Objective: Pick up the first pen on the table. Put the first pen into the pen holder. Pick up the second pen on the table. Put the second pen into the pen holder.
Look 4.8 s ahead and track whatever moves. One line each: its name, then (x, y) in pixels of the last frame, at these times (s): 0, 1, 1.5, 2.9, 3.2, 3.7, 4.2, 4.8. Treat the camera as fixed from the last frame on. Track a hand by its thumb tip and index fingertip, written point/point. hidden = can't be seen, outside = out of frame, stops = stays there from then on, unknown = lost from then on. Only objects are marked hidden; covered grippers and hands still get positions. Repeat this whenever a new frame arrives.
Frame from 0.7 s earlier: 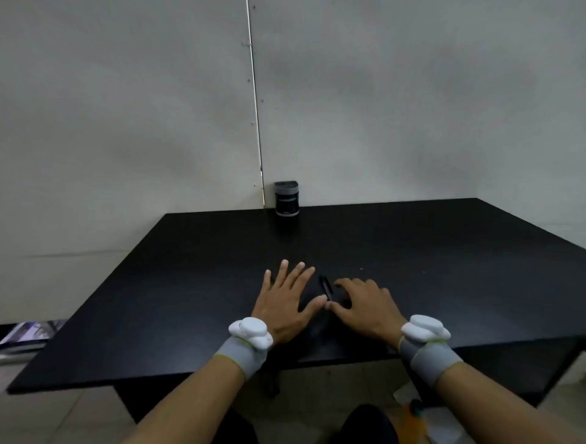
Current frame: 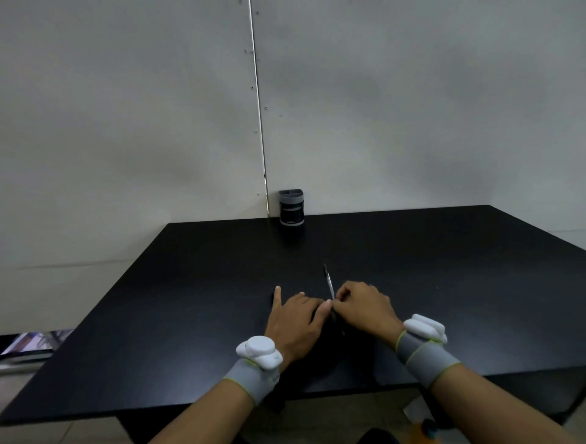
black pen: (330, 285) (313, 216) (310, 174) (302, 188) stops
black pen: hidden (277, 314) (277, 314) (277, 314) (277, 314) (277, 314) (290, 309) (302, 273)
left hand: (326, 300)/(327, 307) (299, 228)/(299, 223) (289, 192)/(285, 179) (282, 231)/(274, 212) (278, 265)/(268, 247) (281, 318)/(269, 308) (284, 319)/(280, 322) (287, 272)/(287, 276)
right hand: (329, 299)/(337, 302) (316, 202)/(317, 203) (316, 162)/(315, 161) (309, 207)/(311, 204) (306, 245)/(310, 243) (288, 319)/(291, 311) (291, 316)/(293, 305) (312, 255)/(312, 260)

